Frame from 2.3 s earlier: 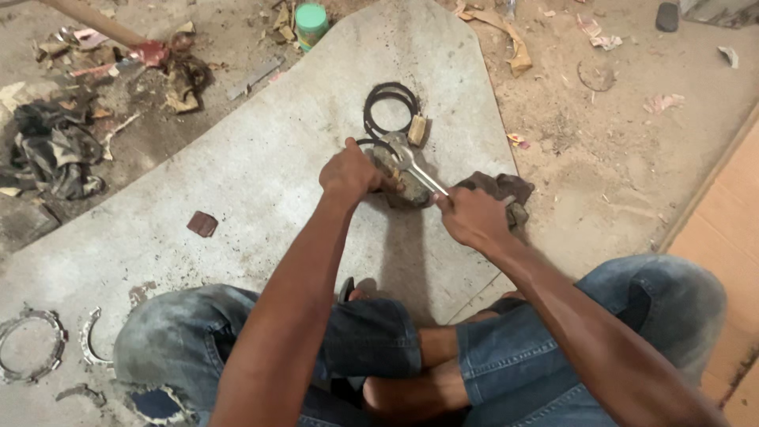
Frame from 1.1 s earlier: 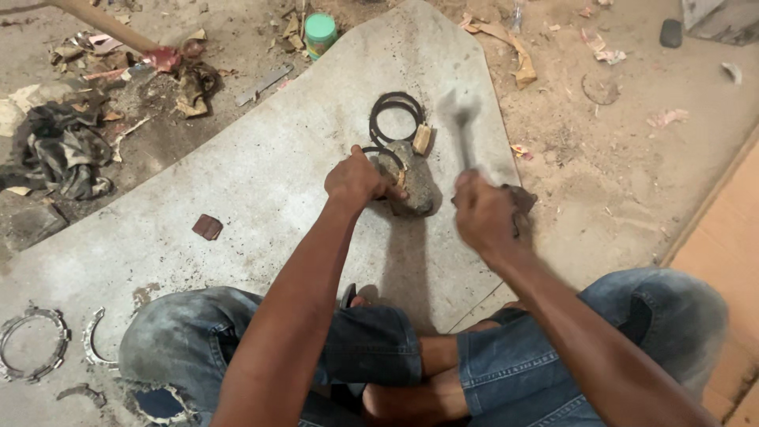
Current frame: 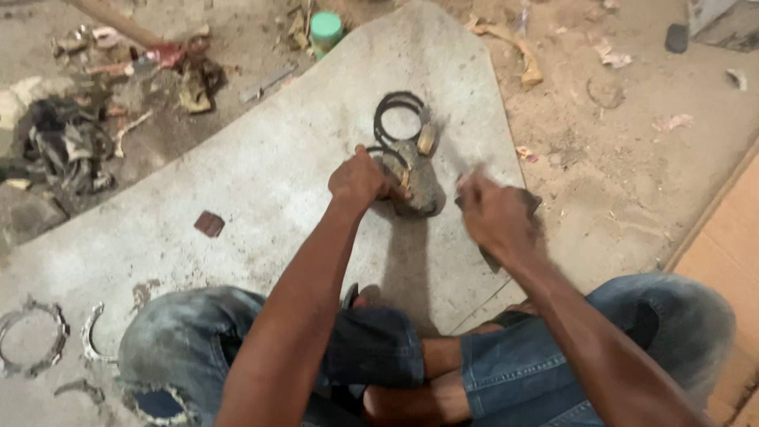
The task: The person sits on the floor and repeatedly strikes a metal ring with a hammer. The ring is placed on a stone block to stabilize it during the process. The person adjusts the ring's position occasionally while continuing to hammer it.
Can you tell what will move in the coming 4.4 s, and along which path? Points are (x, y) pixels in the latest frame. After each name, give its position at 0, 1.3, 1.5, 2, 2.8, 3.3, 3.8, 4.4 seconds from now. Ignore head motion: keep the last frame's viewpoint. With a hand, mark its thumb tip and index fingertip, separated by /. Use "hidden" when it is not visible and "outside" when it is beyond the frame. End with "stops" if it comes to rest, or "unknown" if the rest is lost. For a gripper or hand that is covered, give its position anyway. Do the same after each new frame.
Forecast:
steel open-ended wrench: (457, 160) (453, 153) (433, 183) (474, 145) (437, 187) (457, 163) (443, 173) (441, 183)
right hand: (469, 187)/(469, 201) (468, 180)/(467, 190) (445, 197)/(452, 203) (475, 173)/(471, 190) (448, 205)/(449, 211) (457, 183)/(452, 197) (455, 194)/(458, 199) (450, 201)/(453, 209)

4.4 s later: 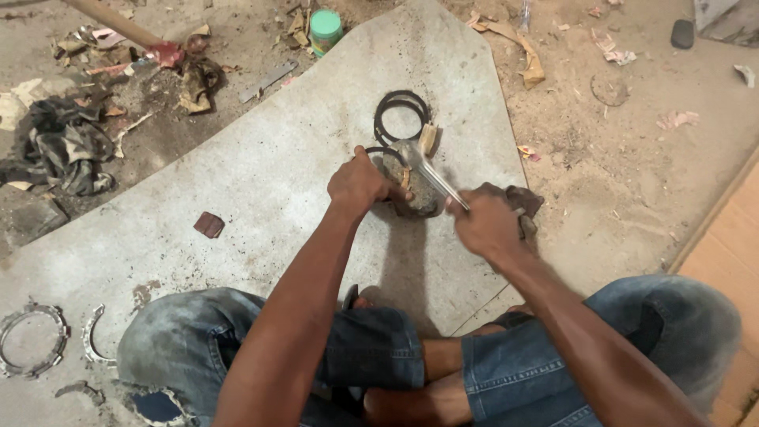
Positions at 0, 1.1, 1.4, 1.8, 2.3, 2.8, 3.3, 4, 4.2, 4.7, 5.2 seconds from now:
steel open-ended wrench: (441, 184) (459, 149) (456, 149) (446, 173) (450, 168) (434, 183) (461, 147) (460, 161) (451, 165) (433, 186) (443, 177)
right hand: (451, 202)/(454, 210) (465, 175)/(462, 187) (464, 177)/(463, 189) (455, 189)/(453, 193) (459, 190)/(463, 196) (443, 199)/(452, 207) (465, 172)/(462, 186) (460, 185)/(457, 193) (459, 187)/(465, 197) (451, 204)/(456, 219) (453, 196)/(463, 219)

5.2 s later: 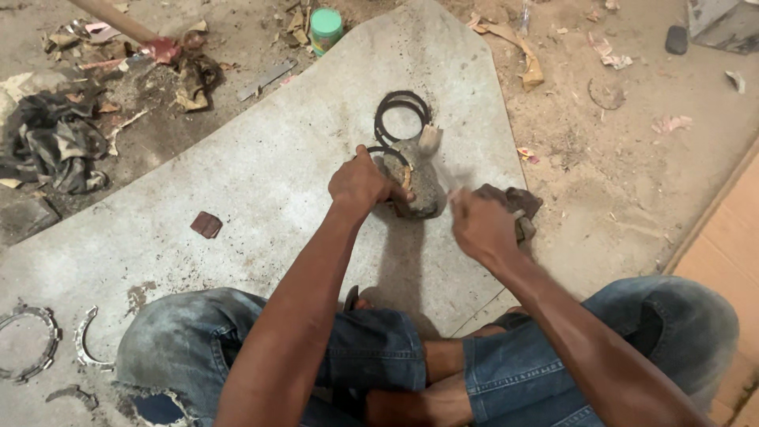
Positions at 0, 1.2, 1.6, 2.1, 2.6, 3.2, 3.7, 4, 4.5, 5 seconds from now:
steel open-ended wrench: (444, 177) (434, 185) (439, 183) (435, 194) (440, 186) (437, 189) (454, 167) (461, 159) (435, 177) (440, 184)
right hand: (454, 196)/(463, 219) (444, 204)/(458, 222) (451, 203)/(460, 210) (444, 209)/(459, 227) (448, 200)/(461, 217) (448, 207)/(463, 226) (460, 185)/(466, 206) (463, 178)/(470, 200) (448, 197)/(456, 208) (447, 198)/(462, 210)

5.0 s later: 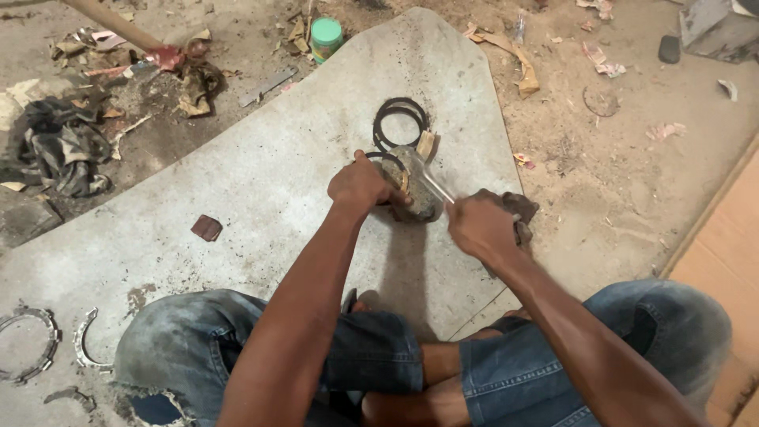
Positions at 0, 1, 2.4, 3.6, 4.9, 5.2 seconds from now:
steel open-ended wrench: (438, 189) (436, 177) (430, 172) (457, 127) (436, 171) (422, 185)
black metal ring with tan patch: (382, 177) (379, 175) (367, 170) stops
left hand: (409, 202)/(352, 155) (407, 201)/(351, 155) (349, 147)/(355, 157) stops
right hand: (444, 202)/(459, 214) (443, 194)/(453, 211) (448, 193)/(445, 200) (462, 144)/(458, 166) (448, 186)/(458, 203) (439, 199)/(454, 217)

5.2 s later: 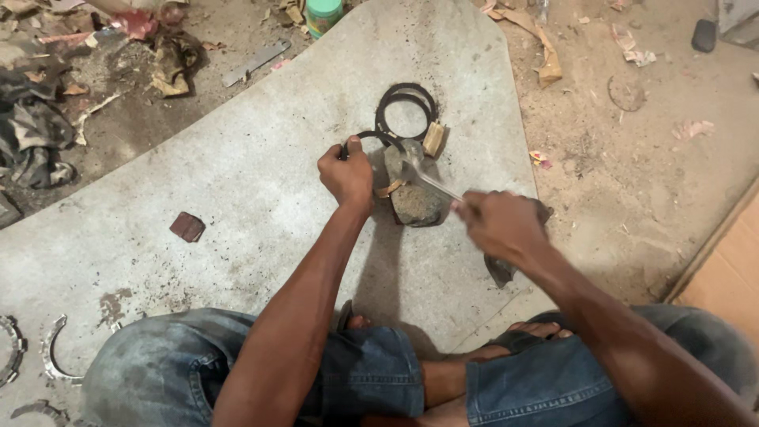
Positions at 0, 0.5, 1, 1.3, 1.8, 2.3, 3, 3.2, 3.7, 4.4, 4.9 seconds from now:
steel open-ended wrench: (438, 186) (475, 151) (440, 183) (436, 189) (491, 141) (446, 189) (436, 183) (437, 184) (443, 183) (449, 163) (440, 177)
black metal ring with tan patch: (376, 164) (376, 162) (376, 164) (374, 164) (377, 164) (377, 163) (375, 170) (375, 169) (377, 181) (389, 186) (395, 191)
left hand: (354, 136)/(359, 151) (353, 136)/(358, 154) (351, 136)/(357, 152) (351, 137)/(358, 152) (353, 137)/(358, 152) (351, 138)/(356, 148) (343, 157)/(358, 171) (351, 134)/(368, 159) (362, 145)/(364, 179) (368, 149)/(375, 177) (381, 157)/(375, 187)
right hand: (458, 204)/(471, 222) (479, 177)/(473, 196) (458, 207)/(462, 219) (457, 208)/(463, 224) (494, 170)/(486, 188) (459, 206)/(467, 215) (450, 204)/(460, 215) (450, 203)/(458, 213) (456, 200)/(465, 209) (465, 184)/(468, 199) (455, 197)/(466, 209)

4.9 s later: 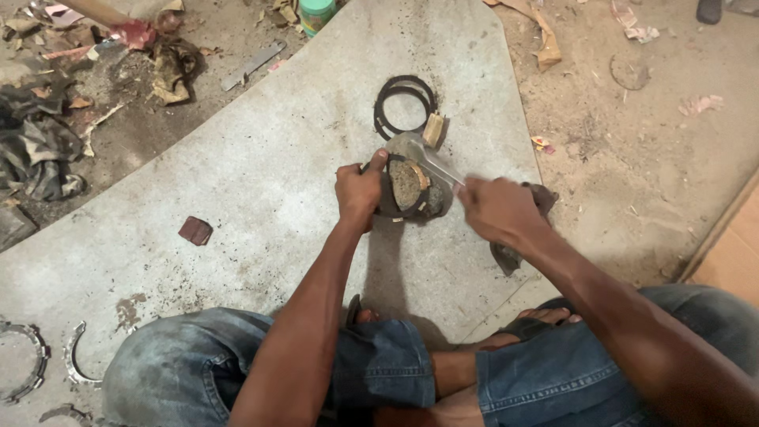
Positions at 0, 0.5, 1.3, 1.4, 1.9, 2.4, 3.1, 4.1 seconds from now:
steel open-ended wrench: (444, 170) (464, 138) (439, 160) (457, 139) (447, 142) (444, 163) (452, 142) (447, 147)
left hand: (384, 152)/(379, 183) (383, 153)/(376, 184) (383, 150)/(372, 174) (381, 149)/(373, 178) (382, 148)/(371, 174) (384, 146)/(363, 165) (384, 147)/(375, 177) (382, 148)/(368, 175)
right hand: (459, 189)/(471, 201) (474, 162)/(477, 181) (454, 177)/(474, 199) (466, 163)/(475, 184) (460, 164)/(475, 187) (458, 178)/(478, 200) (461, 161)/(466, 178) (454, 167)/(472, 190)

